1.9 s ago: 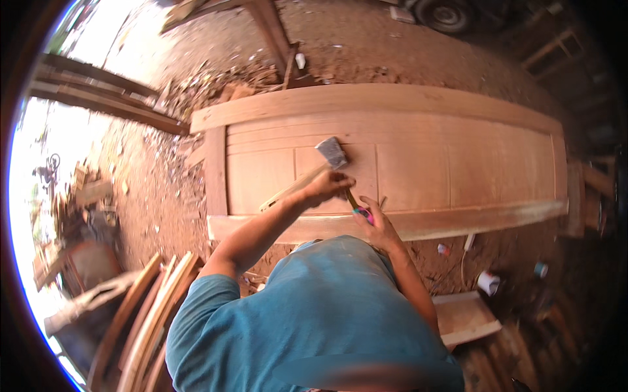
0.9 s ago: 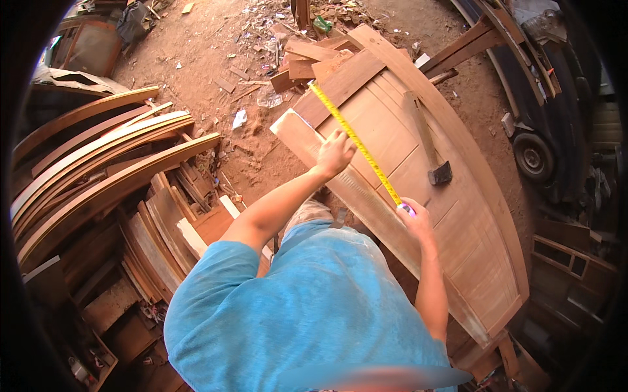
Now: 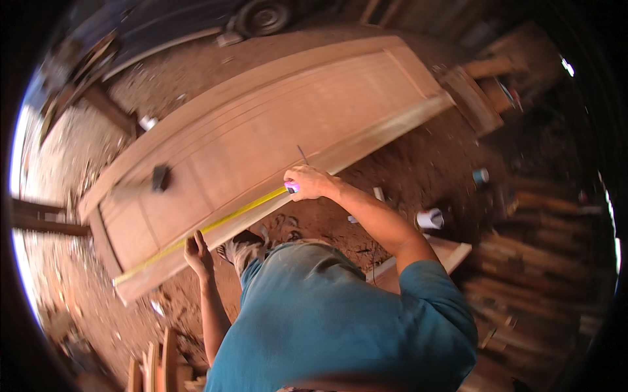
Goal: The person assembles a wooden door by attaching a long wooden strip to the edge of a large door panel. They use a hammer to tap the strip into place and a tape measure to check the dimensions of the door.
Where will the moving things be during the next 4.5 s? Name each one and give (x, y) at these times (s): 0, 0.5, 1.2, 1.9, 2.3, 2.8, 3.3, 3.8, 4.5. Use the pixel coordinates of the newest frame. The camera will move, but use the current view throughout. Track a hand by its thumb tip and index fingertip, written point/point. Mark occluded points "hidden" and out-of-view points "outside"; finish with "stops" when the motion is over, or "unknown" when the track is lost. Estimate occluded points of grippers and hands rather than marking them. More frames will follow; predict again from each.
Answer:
pink and teal tape measure: (292, 187) (402, 131) (452, 93) (444, 95) (444, 95) (421, 113) (367, 108) (340, 62) (339, 49)
left hand: (197, 232)/(202, 242) (294, 166)/(292, 175) (358, 116)/(355, 121) (386, 117)/(383, 125) (385, 122)/(384, 129) (383, 148)/(379, 156) (362, 191)/(363, 198) (333, 190)/(334, 198) (333, 186)/(334, 192)
right hand: (295, 194)/(290, 178) (401, 139)/(396, 128) (446, 103)/(441, 95) (444, 101)/(439, 93) (445, 101)/(440, 93) (427, 116)/(414, 115) (373, 113)/(359, 110) (345, 67)/(332, 63) (342, 53)/(330, 50)

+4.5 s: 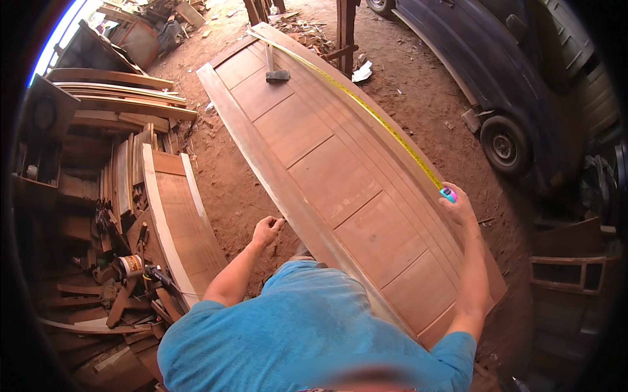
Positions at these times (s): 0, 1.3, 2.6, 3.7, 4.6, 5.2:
pink and teal tape measure: (448, 195) (497, 285) (487, 300) (411, 297) (380, 264) (372, 237)
left hand: (282, 221)/(280, 225) (292, 244)/(287, 250) (313, 282)/(306, 286) (307, 269)/(303, 272) (367, 258)/(370, 245) (371, 266)/(386, 258)
right hand: (443, 201)/(444, 186) (499, 297)/(502, 283) (491, 313)/(497, 301) (415, 303)/(424, 293) (394, 285)/(407, 281) (486, 121)/(487, 112)

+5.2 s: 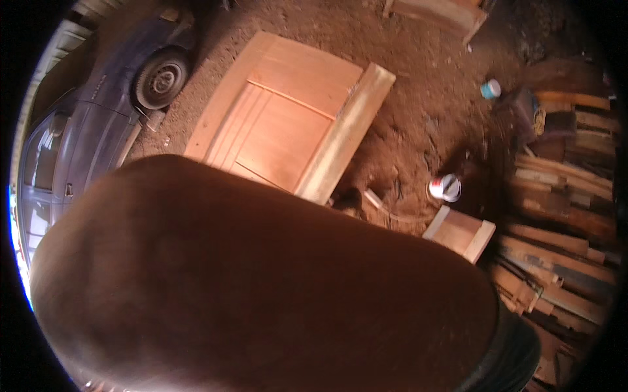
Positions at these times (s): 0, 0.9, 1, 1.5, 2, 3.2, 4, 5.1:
pink and teal tape measure: (246, 225) (210, 261) (210, 261) (210, 261) (210, 261) hidden hidden hidden
cigarette: hidden hidden hidden (451, 97) (410, 49) hidden (399, 50) (400, 48)
left hand: (272, 215)/(259, 204) (224, 228)/(209, 237) (250, 201)/(237, 203) (338, 114)/(321, 109) (334, 116)/(321, 117) (413, 55)/(414, 66) (410, 53)/(410, 62) (409, 53)/(410, 62)
right hand: (87, 264)/(85, 255) (415, 222)/(414, 225) (418, 211)/(415, 212) (444, 103)/(441, 102) (417, 51)/(416, 53) (391, 49)/(389, 50) stops

